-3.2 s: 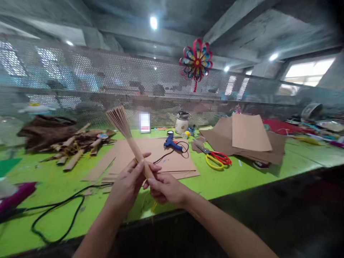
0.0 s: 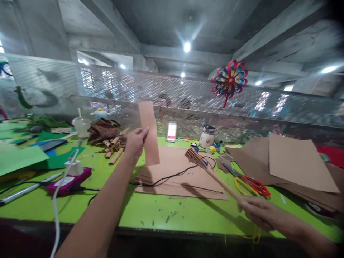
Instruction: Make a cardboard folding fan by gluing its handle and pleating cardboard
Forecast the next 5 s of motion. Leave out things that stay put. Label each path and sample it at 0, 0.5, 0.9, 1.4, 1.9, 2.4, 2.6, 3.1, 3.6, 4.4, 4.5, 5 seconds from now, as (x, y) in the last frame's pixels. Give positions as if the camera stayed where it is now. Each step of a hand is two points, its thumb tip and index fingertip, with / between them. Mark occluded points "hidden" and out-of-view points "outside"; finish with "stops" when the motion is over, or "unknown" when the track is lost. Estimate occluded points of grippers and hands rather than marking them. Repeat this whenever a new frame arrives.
pleated cardboard fan: (216, 178) (226, 165) (204, 165) (204, 159) (194, 161) (177, 167) (175, 166) (166, 165) stops
tan cardboard strip: (149, 133) (176, 177) (182, 195) (173, 194) (154, 178) (154, 180) (162, 182) (164, 183) (188, 186) (206, 178) (205, 175) (196, 179)
left hand: (150, 128)/(149, 131) (179, 163)/(177, 167) (186, 181)/(186, 183) (175, 180)/(174, 172) (151, 168)/(145, 160) (153, 171)/(150, 169) (160, 175)/(158, 173) (165, 172)/(162, 170) (189, 173)/(184, 175) (200, 174)/(199, 173) (196, 174)/(196, 173) (186, 170)/(187, 173)
right hand: (242, 203)/(241, 214) (249, 194)/(245, 201) (223, 184)/(223, 190) (212, 176)/(215, 182) (201, 173)/(202, 179) (187, 172)/(193, 174) (181, 169)/(184, 176) (184, 166)/(184, 161) (235, 170)/(237, 177) (208, 171)/(206, 170) (211, 166)/(208, 164) (210, 170)/(201, 164)

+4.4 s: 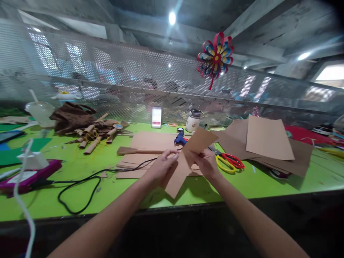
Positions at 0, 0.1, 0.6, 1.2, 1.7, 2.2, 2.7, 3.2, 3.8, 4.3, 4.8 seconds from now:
tan cardboard strip: (187, 159) (186, 156) (177, 162) (176, 161) (174, 160) (170, 158) (174, 156) (169, 151) (171, 152) (177, 162) (176, 163)
large scissors with yellow and red handles: (223, 158) (223, 158) (223, 158) (223, 158) (223, 158) (223, 158) (221, 156) (227, 151) (205, 208) (212, 197) (212, 197)
left hand: (180, 156)/(180, 156) (176, 157)/(177, 156) (167, 154)/(168, 157) (175, 159)/(174, 157) (170, 156)/(169, 153) (165, 153)/(166, 152) (164, 151)/(164, 150) (161, 149)/(159, 148) (160, 150)/(158, 149) (162, 160)/(161, 159) (160, 163)/(158, 160)
right hand: (188, 152)/(188, 152) (191, 148)/(189, 146) (191, 152)/(182, 147) (190, 155)/(184, 149) (189, 159)/(182, 153) (187, 163)/(177, 157) (229, 160)/(225, 154) (230, 152)/(228, 151) (216, 216)/(196, 216) (231, 189)/(201, 196) (233, 192)/(205, 195)

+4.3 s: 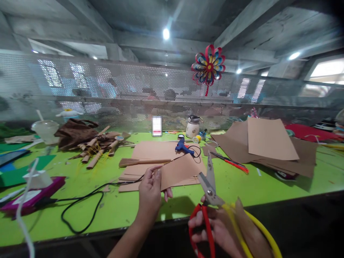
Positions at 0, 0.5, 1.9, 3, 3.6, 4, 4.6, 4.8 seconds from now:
tan cardboard strip: (179, 171) (178, 172) (184, 178) (176, 176) (181, 176) (178, 174) (181, 178) (185, 186)
short tan cardboard piece: hidden hidden hidden hidden hidden (201, 160) (226, 150) (225, 149)
large scissors with yellow and red handles: (216, 206) (216, 207) (223, 211) (227, 157) (232, 162) stops
left hand: (164, 170)/(163, 169) (162, 173)/(160, 171) (169, 177)/(165, 175) (161, 176)/(160, 171) (169, 174)/(169, 169) (171, 175)/(172, 167) (173, 180)/(169, 174) (175, 179)/(171, 180)
right hand: (235, 197)/(205, 206) (237, 199)/(209, 205) (242, 208)/(211, 212) (227, 157)/(229, 153) (197, 167)/(199, 176) (215, 158)/(213, 158) (234, 155)/(238, 158) (231, 156)/(235, 158)

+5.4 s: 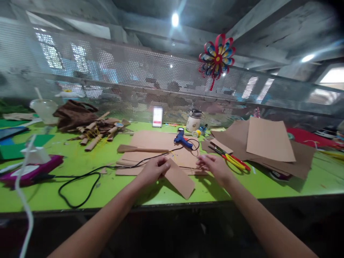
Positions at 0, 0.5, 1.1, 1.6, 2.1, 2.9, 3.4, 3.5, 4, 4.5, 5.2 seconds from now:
pleated cardboard fan: (144, 150) (144, 150) (141, 152) (144, 152) (147, 147) (153, 137) (169, 117) (172, 116) (176, 110) (164, 125) (160, 157)
tan cardboard strip: (178, 178) (179, 166) (176, 161) (167, 174) stops
left hand: (173, 164)/(171, 168) (148, 136)/(148, 135) (124, 142)/(122, 141) (127, 144)/(123, 149) unknown
right hand: (202, 157)/(199, 160) (180, 161)/(185, 165) (177, 157)/(181, 160) (170, 173)/(172, 168) (175, 168)/(177, 165) (158, 146)/(157, 146) (168, 130)/(169, 137) (170, 130)/(171, 136) (195, 121)/(174, 142) (194, 150)/(190, 161) (194, 170)/(195, 175)

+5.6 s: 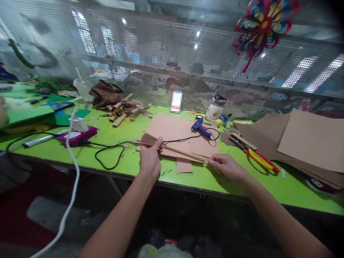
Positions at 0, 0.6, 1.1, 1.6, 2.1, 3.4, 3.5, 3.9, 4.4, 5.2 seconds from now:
pleated cardboard fan: (175, 150) (174, 156) (168, 158) (174, 159) (173, 158) (171, 160) (172, 160) (171, 159) (173, 159) (172, 162)
left hand: (163, 138)/(156, 138) (153, 147)/(145, 151) (148, 150)/(141, 150) (174, 163)/(176, 160) (175, 159)/(176, 161) (174, 160)/(176, 164) (174, 161)/(176, 164) (175, 161)/(175, 164) (177, 160)/(179, 160) (177, 162)/(177, 164)
right hand: (207, 161)/(213, 168) (206, 165)/(211, 169) (205, 163)/(211, 168) (211, 161)/(215, 167) (205, 166)/(202, 162) (187, 178)/(185, 181) (188, 172)/(185, 177) (185, 154)/(185, 158) (184, 155)/(182, 156) (185, 165)/(187, 165)

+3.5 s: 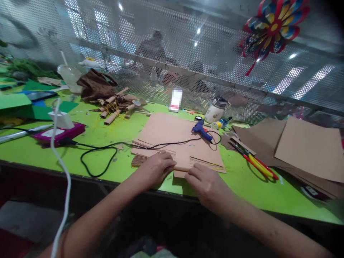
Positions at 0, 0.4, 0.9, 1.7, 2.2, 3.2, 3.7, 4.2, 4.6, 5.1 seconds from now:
pleated cardboard fan: (172, 166) (171, 165) (173, 165) (173, 167) (174, 169) (172, 167) (173, 165) (174, 162) (173, 160) (174, 158)
left hand: (175, 167)/(176, 170) (176, 168)/(176, 170) (178, 166)/(180, 165) (178, 169)/(178, 170) (181, 170)/(180, 169) (182, 168)/(178, 171) (181, 166)/(180, 166) (180, 164)/(178, 164) (180, 162)/(176, 163) (179, 159)/(177, 159)
right hand: (191, 181)/(187, 186) (187, 160)/(187, 164) (185, 160)/(183, 162) (187, 172)/(189, 172) (187, 173)/(188, 172) (188, 168)/(187, 170) (189, 168)/(185, 168) (189, 166)/(183, 163) (191, 166)/(186, 160) (187, 163)/(186, 161)

